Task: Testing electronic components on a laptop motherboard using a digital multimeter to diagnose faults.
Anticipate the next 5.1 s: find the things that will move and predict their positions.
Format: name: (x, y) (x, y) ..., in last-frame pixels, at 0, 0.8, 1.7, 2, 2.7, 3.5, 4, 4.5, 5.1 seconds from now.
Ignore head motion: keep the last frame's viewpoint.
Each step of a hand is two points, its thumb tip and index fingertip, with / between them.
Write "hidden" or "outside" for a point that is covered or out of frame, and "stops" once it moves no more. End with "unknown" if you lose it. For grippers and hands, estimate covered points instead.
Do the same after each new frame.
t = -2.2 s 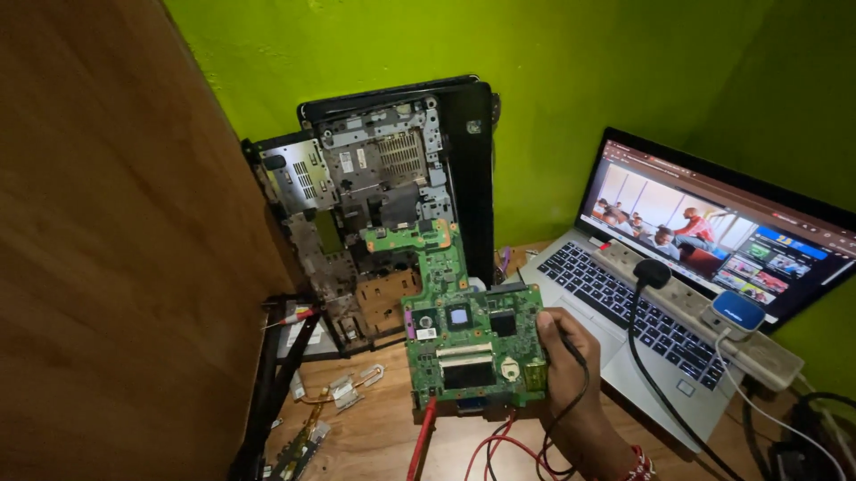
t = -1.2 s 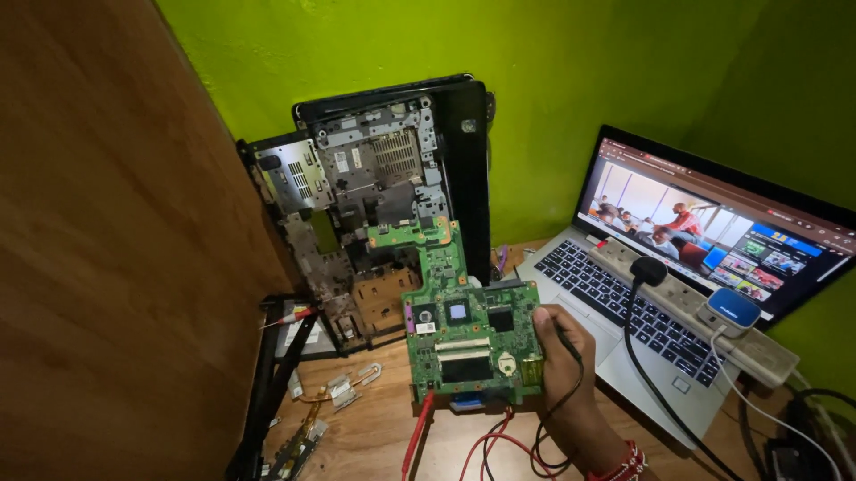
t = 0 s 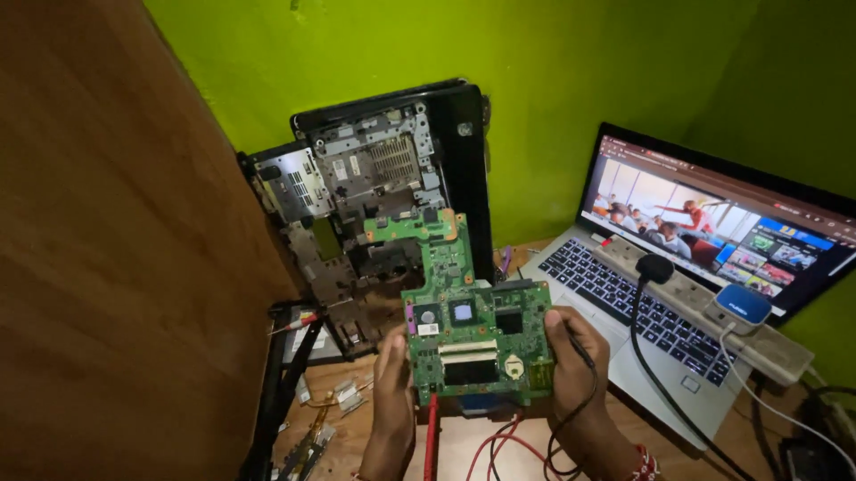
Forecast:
black multimeter probe: (580, 349) (578, 352) (578, 354) (576, 353) (564, 347) stops
red multimeter probe: (432, 434) (428, 437) (435, 447) (435, 447) (438, 444) (444, 447) stops
left hand: (400, 339)/(421, 326) (390, 345)/(416, 345) (395, 346)/(445, 337) (396, 347)/(455, 340) (381, 347)/(411, 335) (443, 392)/(431, 350) (447, 395)/(434, 356) stops
right hand: (551, 311)/(546, 337) (548, 315)/(540, 342) (543, 319)/(535, 340) (539, 319)/(528, 335) (527, 326)/(527, 332) stops

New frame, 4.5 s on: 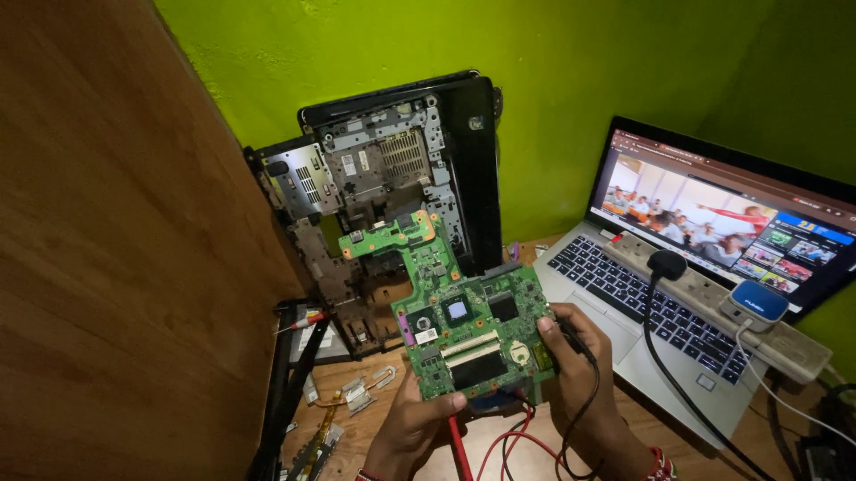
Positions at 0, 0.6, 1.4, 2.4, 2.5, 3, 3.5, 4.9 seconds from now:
black multimeter probe: (576, 341) (575, 341) (578, 339) (592, 331) (588, 326) (597, 322) (594, 325) (583, 324)
left hand: (461, 392)/(438, 359) (459, 390)/(435, 355) (462, 390)/(432, 347) (460, 387)/(433, 348) (460, 386)/(428, 347) (459, 386)/(436, 344) (461, 384)/(430, 342) (461, 384)/(431, 338)
right hand: (539, 318)/(536, 326) (540, 320)/(538, 327) (541, 316)/(542, 327) (564, 312)/(562, 295) (569, 311)/(568, 290) (582, 313)/(575, 292) (578, 311)/(568, 295) (568, 316)/(568, 292)

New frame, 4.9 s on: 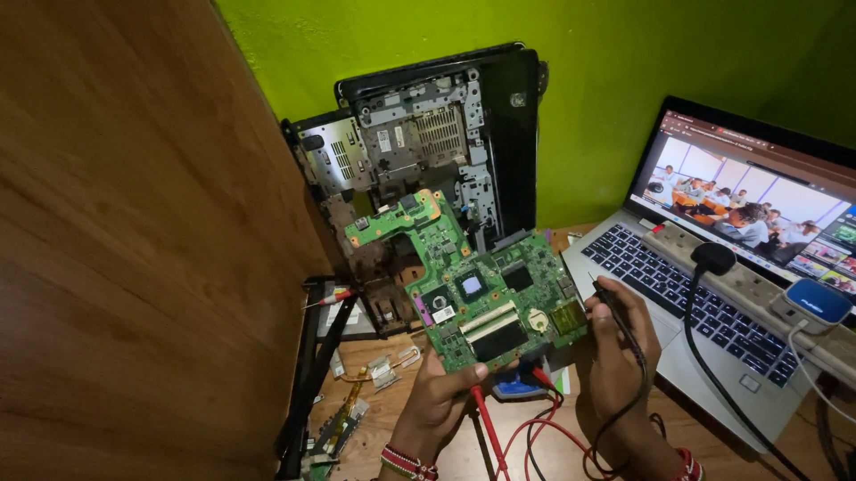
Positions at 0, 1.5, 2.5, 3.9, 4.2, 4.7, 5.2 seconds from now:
black multimeter probe: (617, 315) (626, 342) (572, 385) (564, 390) (559, 393) (549, 404) (588, 373)
red multimeter probe: (487, 421) (525, 418) (519, 417) (520, 419) (520, 417) (510, 418) (523, 418)
left hand: (484, 369)/(455, 321) (483, 376)/(455, 360) (483, 376)/(450, 355) (483, 375)/(449, 356) (482, 374)/(442, 362) (478, 366)/(456, 342) (485, 371)/(464, 353)
right hand: (601, 306)/(602, 281) (610, 325)/(614, 301) (529, 371)/(528, 373) (517, 382)/(509, 370) (516, 371)/(515, 379) (510, 383)/(509, 379) (569, 336)/(556, 332)

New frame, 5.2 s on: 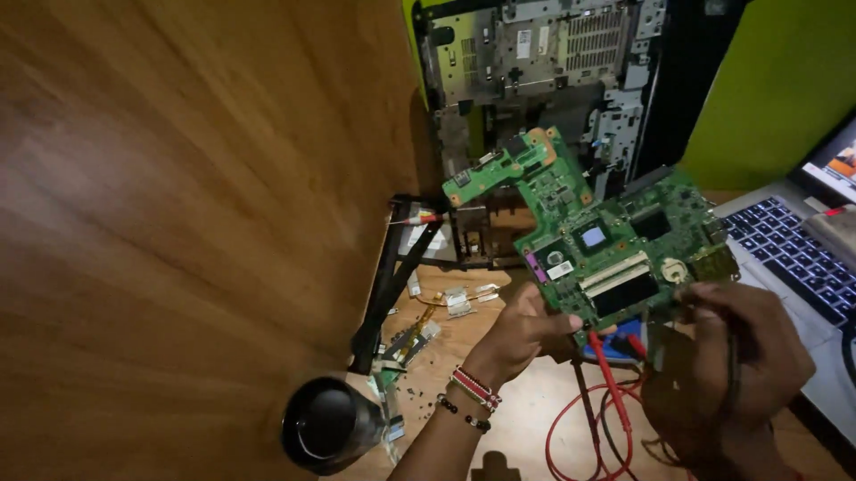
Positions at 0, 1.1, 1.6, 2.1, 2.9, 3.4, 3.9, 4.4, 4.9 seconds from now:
green laptop motherboard: (602, 243) (600, 242) (599, 240) (596, 243) (578, 255) (576, 256) (577, 255) (583, 257) (589, 255)
black multimeter probe: (730, 350) (695, 349) (703, 349) (792, 318) (761, 329) (764, 336) (762, 336) stops
red multimeter probe: (609, 377) (610, 372) (608, 369) (603, 365) (563, 367) (561, 368) (560, 370) (567, 374) (573, 375)
left hand: (577, 320)/(553, 298) (577, 314)/(532, 302) (577, 313)/(556, 285) (575, 310)/(539, 277) (549, 318)/(532, 262) (547, 318)/(532, 284) (544, 317)/(534, 276) (550, 317)/(540, 277) (554, 313)/(555, 308)
right hand: (716, 305)/(697, 297) (667, 315)/(652, 302) (678, 309)/(662, 299) (756, 284)/(766, 261) (724, 292)/(717, 286) stops

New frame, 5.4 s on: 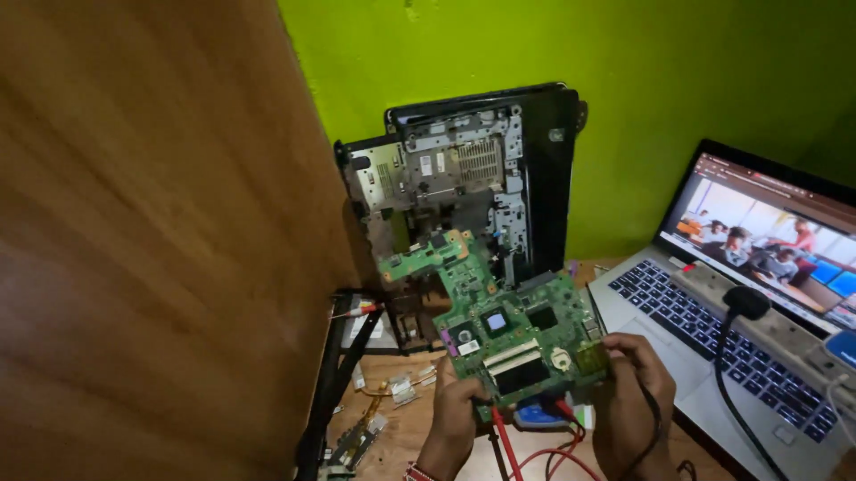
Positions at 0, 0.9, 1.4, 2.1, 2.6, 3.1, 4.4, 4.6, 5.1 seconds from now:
green laptop motherboard: (504, 327) (501, 329) (501, 329) (504, 328) (505, 327) (505, 326) (491, 321) (494, 322) (463, 315)
black multimeter probe: (639, 377) (637, 377) (638, 379) (638, 378) (638, 382) (639, 381) (631, 382) (631, 378) (614, 349)
red multimeter probe: (506, 440) (502, 442) (503, 444) (508, 446) (509, 445) (509, 445) (473, 441) (474, 442) (455, 437)
left hand: (483, 390)/(470, 352) (483, 390)/(470, 356) (482, 390)/(473, 360) (483, 390)/(473, 353) (485, 389)/(473, 350) (486, 388)/(469, 348) (448, 339)/(431, 319) (449, 337)/(434, 320) (423, 344)/(412, 315)
right hand: (614, 350)/(600, 348) (612, 349)/(602, 346) (611, 349)/(599, 347) (608, 355)/(601, 345) (606, 353)/(598, 347) (611, 354)/(599, 348) (595, 351)/(581, 350) (599, 345)/(587, 352) (607, 341)/(592, 348)

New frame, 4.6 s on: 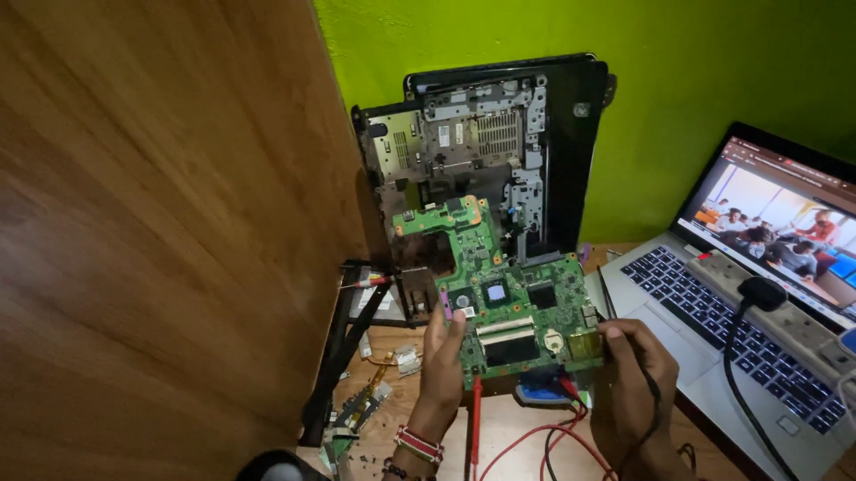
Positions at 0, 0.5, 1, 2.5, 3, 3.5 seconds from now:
green laptop motherboard: (503, 299) (472, 290) (405, 269) (445, 289) stops
black multimeter probe: (641, 361) (625, 331) (637, 331) (616, 343) stops
red multimeter probe: (476, 416) (458, 409) (427, 381) (415, 378) (415, 378) hidden
left hand: (457, 312)/(442, 295) (431, 317)/(420, 288) (368, 310)/(371, 291) (403, 301)/(397, 287) (407, 305)/(387, 282) (428, 311)/(382, 278)
right hand: (610, 326)/(596, 333) (619, 323)/(603, 329) (629, 324)/(614, 328) (589, 333)/(575, 337) (591, 332)/(578, 335) (599, 332)/(590, 323)

